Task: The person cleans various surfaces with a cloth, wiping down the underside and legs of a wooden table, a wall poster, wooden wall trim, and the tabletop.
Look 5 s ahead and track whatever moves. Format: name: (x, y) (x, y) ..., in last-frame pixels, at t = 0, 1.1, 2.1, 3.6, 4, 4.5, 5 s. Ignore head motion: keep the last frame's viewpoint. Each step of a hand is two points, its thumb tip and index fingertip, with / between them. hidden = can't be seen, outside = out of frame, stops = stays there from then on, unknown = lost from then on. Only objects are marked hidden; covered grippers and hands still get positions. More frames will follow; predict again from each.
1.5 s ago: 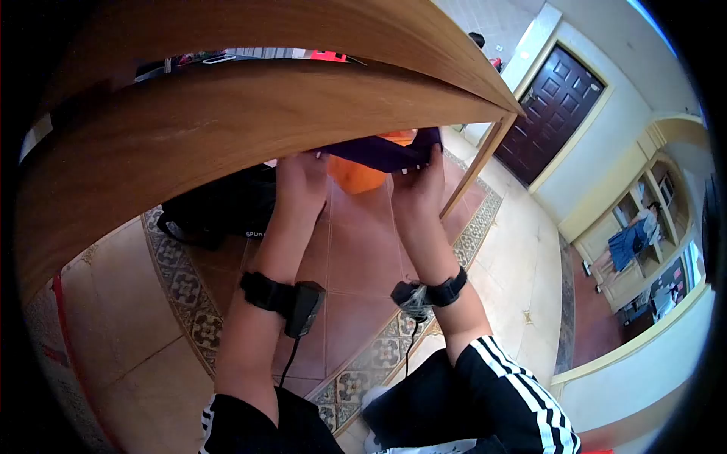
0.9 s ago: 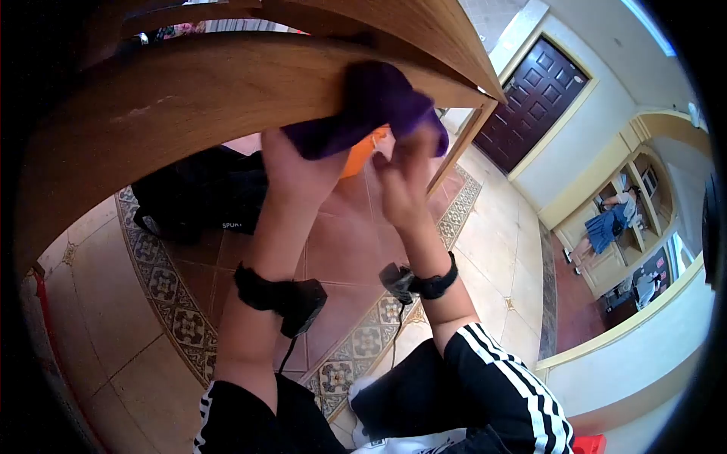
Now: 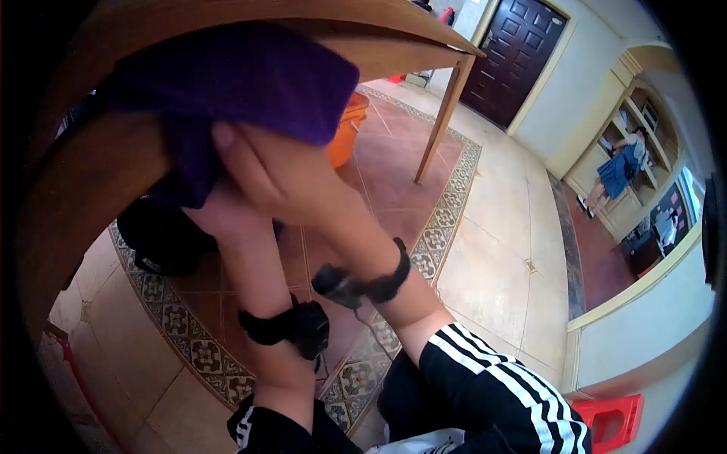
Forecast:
purple cleaning cloth: (233, 89) (345, 92) (269, 143) hidden (36, 228) hidden (100, 188)
left hand: (184, 151)/(200, 101) (294, 114)/(290, 86) (277, 122)/(236, 63) unknown
right hand: (229, 147)/(230, 121) (325, 97)/(342, 67) (360, 99)/(351, 65) unknown

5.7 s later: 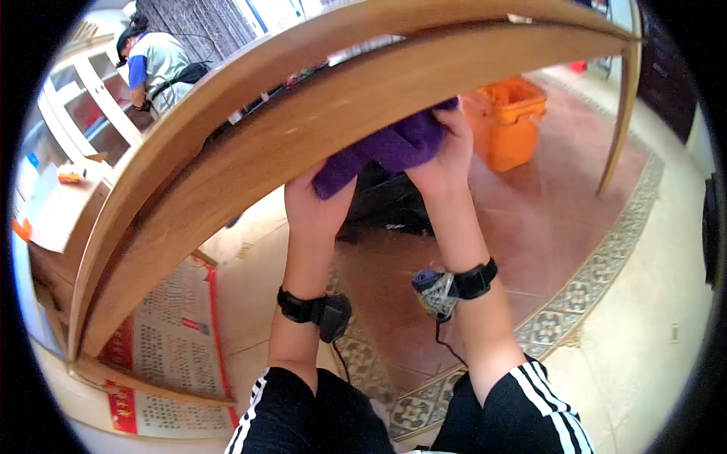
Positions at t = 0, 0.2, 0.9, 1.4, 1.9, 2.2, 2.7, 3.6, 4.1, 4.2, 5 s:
purple cleaning cloth: (386, 148) (372, 155) (358, 176) (499, 131) (423, 156) (244, 297) (211, 372) (108, 356) (140, 374) (152, 374) (142, 363)
left hand: (313, 153)/(318, 118) (330, 179)/(315, 147) (329, 180)/(313, 150) (417, 180)/(425, 138) (345, 184)/(353, 173) (221, 320)/(231, 316) (179, 378)/(185, 380) (113, 364)/(96, 357) (150, 376)/(134, 381) (162, 379)/(147, 381) (143, 375)/(140, 372)
right hand: (448, 112)/(417, 75) (419, 130)/(377, 79) (379, 182)/(354, 129) (580, 92)/(539, 56) (434, 173)/(444, 144) (241, 310)/(235, 285) (228, 342)/(232, 347) (116, 344)/(110, 335) (145, 373)/(140, 366) (156, 379)/(153, 374) (145, 365)/(144, 358)

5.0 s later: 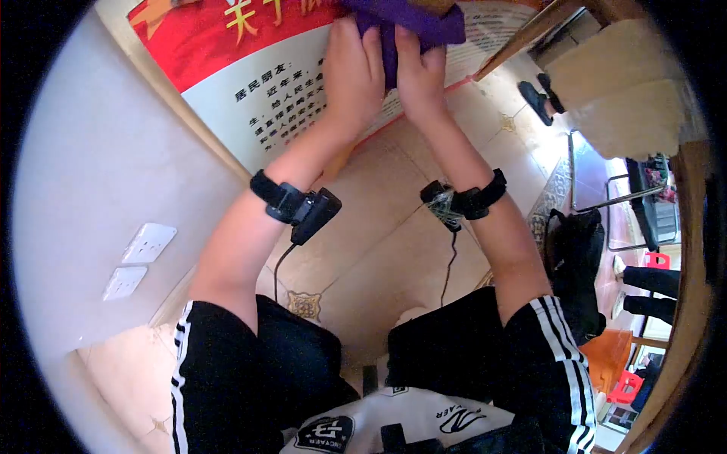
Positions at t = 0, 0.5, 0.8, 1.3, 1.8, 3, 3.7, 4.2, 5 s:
purple cleaning cloth: (398, 23) (371, 78) (389, 37) (374, 80) (366, 122) (377, 126) (380, 141) (370, 168) (255, 62)
left hand: (371, 31)/(364, 16) (347, 76)/(348, 66) (371, 43)/(366, 31) (351, 75)/(353, 51) (344, 111)/(339, 93) (359, 111)/(345, 85) (340, 143)/(324, 107) (362, 180)/(361, 172) (219, 114)/(206, 63)
right hand: (395, 32)/(398, 21) (364, 76)/(376, 50) (382, 42)/(374, 16) (366, 96)/(360, 66) (350, 132)/(346, 107) (370, 95)/(394, 66) (380, 111)/(386, 101) (355, 151)/(364, 140) (247, 95)/(227, 47)

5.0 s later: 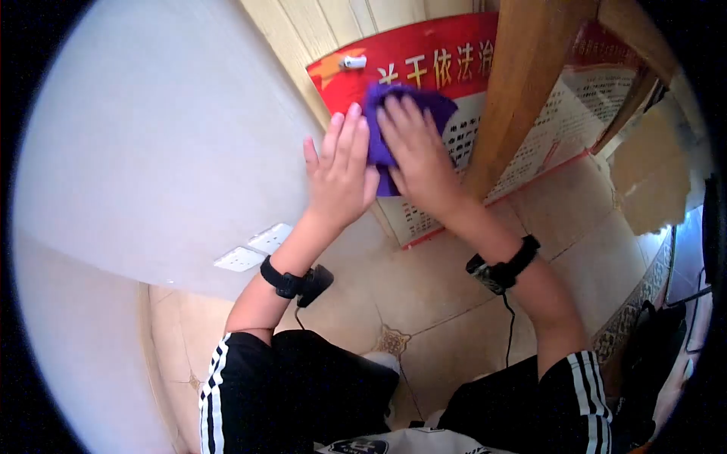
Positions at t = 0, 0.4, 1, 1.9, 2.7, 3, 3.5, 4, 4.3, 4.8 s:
purple cleaning cloth: (400, 127) (387, 91) (404, 81) (385, 177) (374, 162) (380, 194) (386, 168) (399, 160) (401, 206) (401, 193)
left hand: (367, 162)/(360, 120) (351, 152)/(345, 126) (341, 148)/(347, 119) (343, 153)/(356, 122) (324, 155)/(342, 120) (327, 158)/(342, 123) (363, 174)/(380, 135) (370, 174)/(385, 134) (374, 175)/(388, 135) (387, 183)/(401, 154)
right hand: (391, 153)/(378, 111) (379, 122)/(365, 84) (403, 89)/(402, 55) (391, 192)/(371, 179) (383, 179)/(366, 154) (384, 205)/(364, 190) (395, 180)/(378, 162) (405, 174)/(387, 152) (412, 217)/(391, 205) (402, 204)/(386, 191)

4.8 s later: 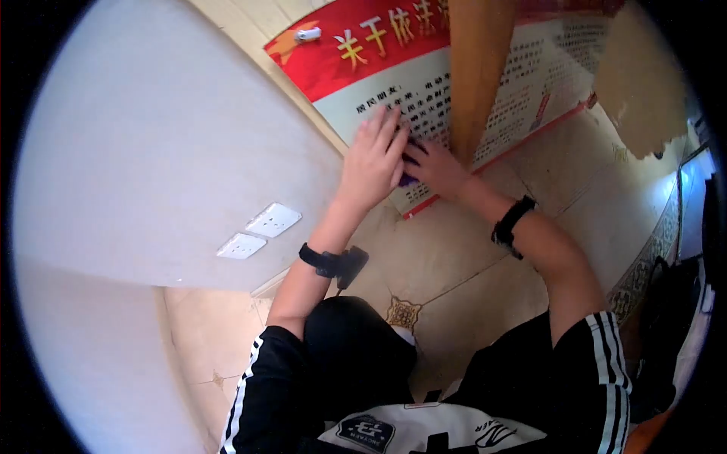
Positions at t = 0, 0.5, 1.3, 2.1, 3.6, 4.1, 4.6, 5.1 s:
purple cleaning cloth: (410, 161) (368, 45) outside outside (291, 83) outside hidden hidden
left hand: (396, 153)/(407, 122) (343, 134)/(315, 109) (276, 32)/(205, 1) (305, 48)/(259, 10) (244, 65)/(243, 62) outside unknown
right hand: (412, 172)/(395, 160) (379, 61)/(347, 4) (262, 5)/(213, 3) (305, 2)/outside (328, 13)/(348, 5) outside unknown

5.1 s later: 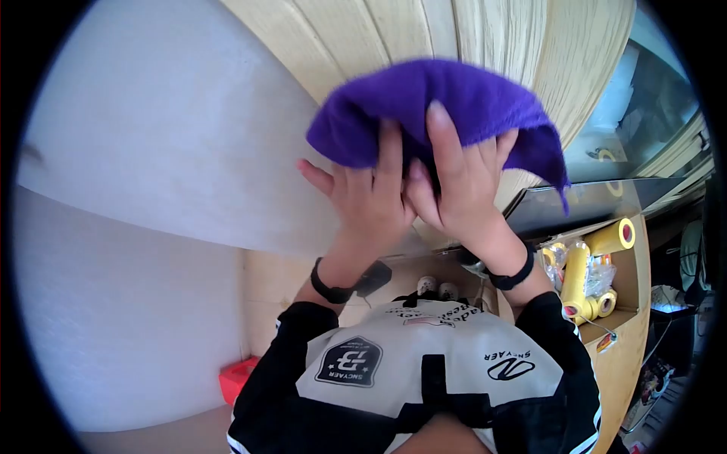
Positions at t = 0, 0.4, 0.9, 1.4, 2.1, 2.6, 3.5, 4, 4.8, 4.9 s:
purple cleaning cloth: (432, 111) (434, 177) (411, 176) (441, 131) (435, 159) (444, 86) (385, 183) (465, 136) (445, 81) (382, 52)
left hand: (418, 162)/(390, 117) (417, 204)/(420, 177) (412, 187)/(412, 163) (439, 155)/(435, 130) (426, 183)/(449, 160) (427, 108)/(485, 77) (384, 208)/(386, 175) (456, 171)/(462, 140) (464, 107)/(458, 71) (379, 66)/(363, 27)
right hand: (413, 160)/(411, 101) (433, 201)/(446, 176) (408, 201)/(413, 183) (428, 166)/(455, 137) (415, 181)/(439, 157) (405, 145)/(431, 107) (404, 205)/(389, 194) (453, 174)/(478, 140) (419, 152)/(432, 83) (363, 131)/(347, 58)

